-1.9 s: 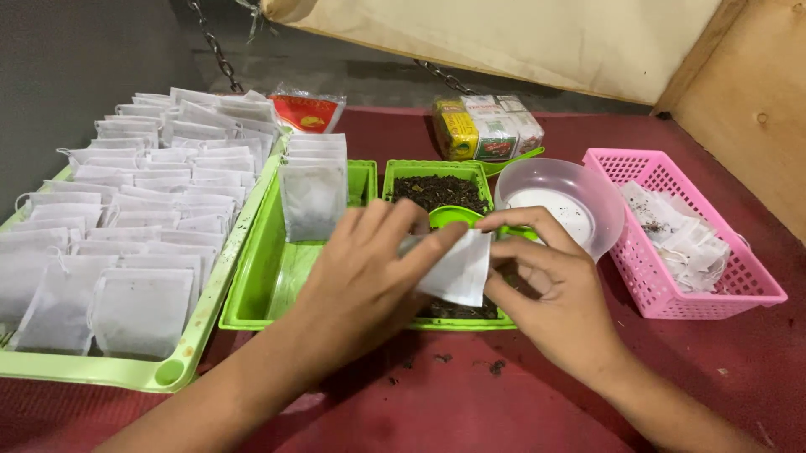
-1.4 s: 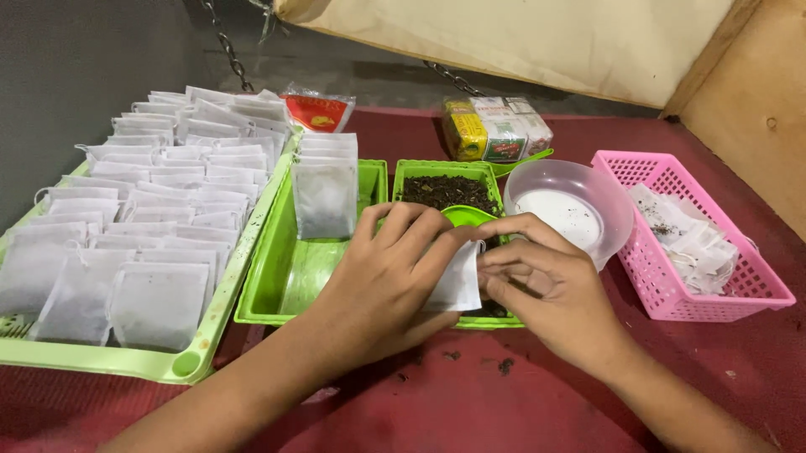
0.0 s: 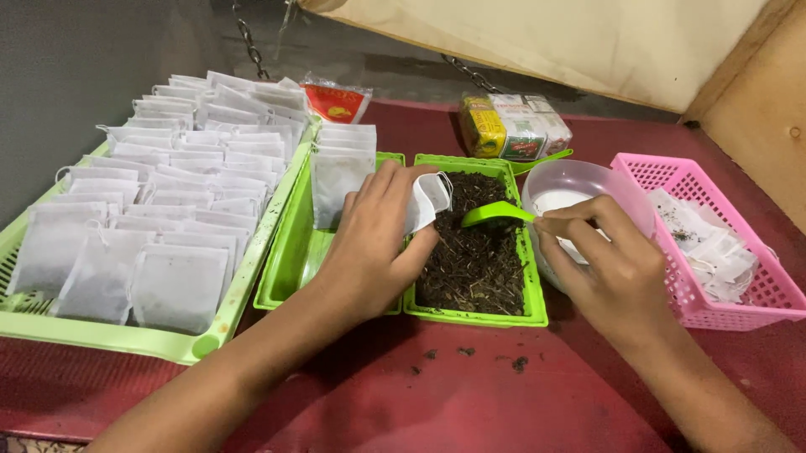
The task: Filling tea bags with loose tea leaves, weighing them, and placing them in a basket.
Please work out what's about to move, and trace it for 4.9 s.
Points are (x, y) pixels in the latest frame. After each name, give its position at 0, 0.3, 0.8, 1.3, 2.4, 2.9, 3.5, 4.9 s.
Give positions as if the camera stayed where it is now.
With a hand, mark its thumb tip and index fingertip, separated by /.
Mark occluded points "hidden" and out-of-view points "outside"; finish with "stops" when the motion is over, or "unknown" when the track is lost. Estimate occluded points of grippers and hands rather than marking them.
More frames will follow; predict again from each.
white drawstring tea bag: (422, 204) (428, 218) (438, 233) (440, 234) (440, 238) (433, 232) stops
green plastic spoon: (509, 211) (521, 223) (559, 247) (523, 220) (525, 250) (512, 250) (522, 225) (524, 221)
left hand: (431, 231)/(437, 181) (438, 245)/(440, 182) (447, 261)/(453, 183) (445, 266)/(454, 183) (447, 273)/(453, 186) (444, 257)/(447, 185) (440, 257)/(442, 199) (439, 255)/(437, 203)
right hand: (545, 227)/(542, 230) (542, 239)/(541, 229) (579, 245)/(575, 240) (547, 247)/(543, 221) (539, 239)/(533, 215) (521, 259)/(515, 224) (544, 224)/(544, 221) (547, 222)/(543, 217)

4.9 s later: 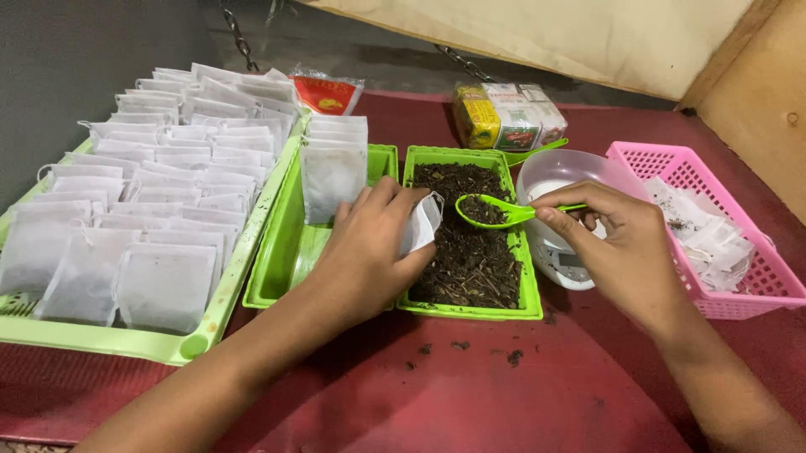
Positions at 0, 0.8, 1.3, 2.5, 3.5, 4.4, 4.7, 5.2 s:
white drawstring tea bag: (419, 225) (446, 259) (436, 247) (469, 257) (565, 150) (576, 188) stops
green plastic spoon: (516, 213) (491, 257) (505, 234) (556, 265) stops
left hand: (432, 248)/(429, 195) (460, 281)/(469, 231) (477, 258)/(483, 239) (482, 252)/(509, 230) (557, 183)/(551, 181) (561, 153)/(538, 124) (518, 184)/(514, 157) (509, 165)/(498, 168)
right hand: (541, 213)/(537, 208) (495, 280)/(499, 255) (541, 271)/(559, 254) (482, 278)/(499, 262) (580, 193)/(587, 187) (631, 186)/(636, 187) (621, 182)/(621, 185) (625, 172)/(625, 184)

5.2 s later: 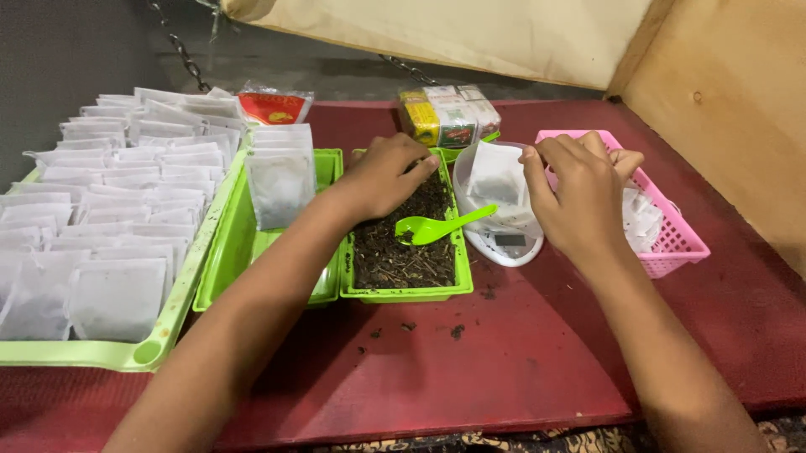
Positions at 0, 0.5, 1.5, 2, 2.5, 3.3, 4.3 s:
white drawstring tea bag: (495, 175) (495, 175) (495, 175) (495, 175) (495, 175) (495, 175) (509, 159)
green plastic spoon: (445, 226) (445, 226) (459, 168) (457, 165) (460, 166) (449, 217) (434, 234)
left hand: (435, 157)/(432, 161) (433, 143)/(435, 147) (443, 141)/(441, 181) (444, 130)/(448, 169) (434, 123)/(442, 158) (434, 115)/(438, 162) (506, 180)/(493, 182)
right hand: (529, 154)/(532, 165) (474, 203)/(478, 196) (498, 164)/(500, 174) (501, 164)/(504, 175) (500, 165)/(505, 180) (476, 207)/(480, 207) (512, 182)/(512, 178)

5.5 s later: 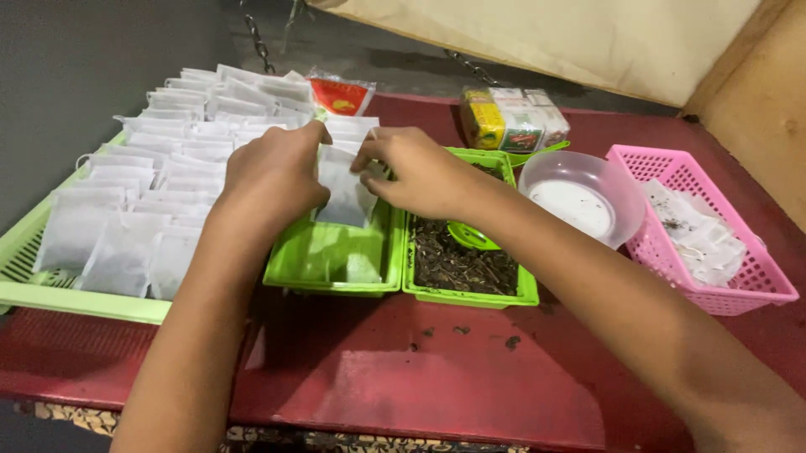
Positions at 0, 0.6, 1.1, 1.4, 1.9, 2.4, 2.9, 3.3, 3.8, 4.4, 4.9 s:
white drawstring tea bag: hidden hidden hidden hidden hidden hidden hidden hidden (685, 183) (688, 181) (684, 157)
left hand: (322, 191)/(322, 149) (301, 168)/(306, 172) (305, 165)/(305, 167) (307, 170)/(307, 166) (382, 235)/(345, 224) (596, 247)/(577, 223) (680, 216)/(678, 195) (668, 213)/(664, 191) (674, 162)/(677, 157) (668, 146)/(683, 160) (629, 156)/(622, 159)
right hand: (365, 179)/(365, 173) (360, 232)/(354, 230) (321, 223)/(347, 229) (325, 216)/(340, 220) (568, 158)/(564, 151) (714, 231)/(697, 220) (708, 248)/(701, 239) (706, 247)/(693, 221) (737, 212)/(738, 204) (734, 207)/(734, 162) (760, 162)/(765, 163)

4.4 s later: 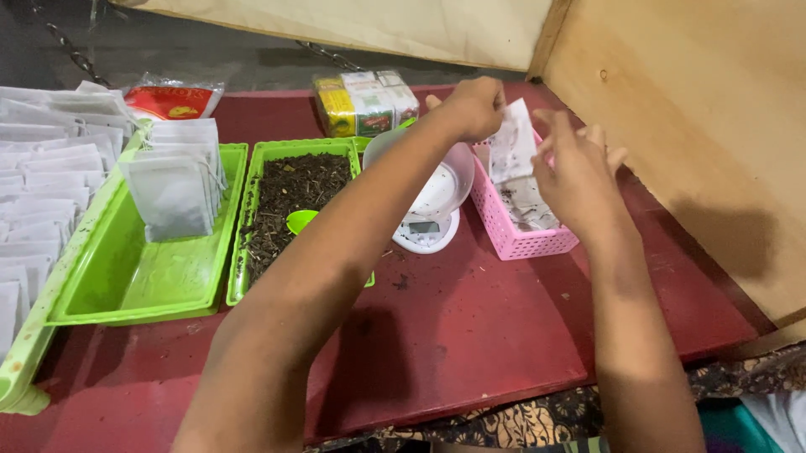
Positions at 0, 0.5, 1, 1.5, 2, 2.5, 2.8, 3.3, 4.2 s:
white drawstring tea bag: (511, 142) (455, 122) (285, 186) (283, 206) (269, 209) (270, 211) (284, 186) (286, 219) (255, 200)
left hand: (488, 112)/(504, 123) (418, 129)/(412, 132) (284, 185)/(278, 182) (267, 201)/(283, 212) (287, 221)/(253, 207) (272, 226)/(269, 223) (290, 241)/(268, 190) (287, 261)/(284, 165) (266, 222)/(257, 168)
right hand: (541, 160)/(533, 119) (506, 118)/(506, 118) (316, 169)/(319, 112) (311, 204)/(312, 204) (310, 215)/(318, 206) (317, 214)/(305, 209) (321, 198)/(315, 199) (313, 220)/(306, 215) (326, 224)/(368, 217)

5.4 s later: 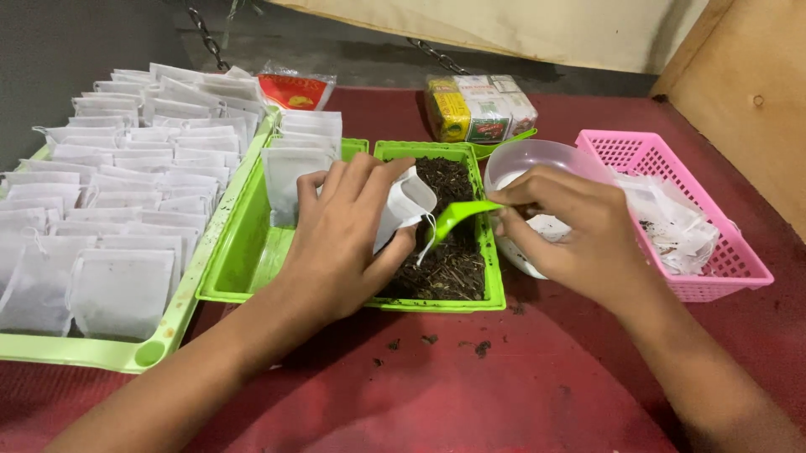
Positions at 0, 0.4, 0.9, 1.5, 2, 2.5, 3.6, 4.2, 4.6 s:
green plastic spoon: (466, 210) (496, 235) (478, 249) (466, 238) (459, 256) (461, 241) (478, 208) (485, 197) (463, 203)
right hand: (497, 208)/(495, 205) (532, 225)/(532, 212) (505, 239)/(507, 245) (486, 235)/(479, 234) (486, 239)/(479, 238) (482, 232)/(476, 232) (506, 212)/(505, 211) (512, 197)/(512, 193) (484, 216)/(487, 212)

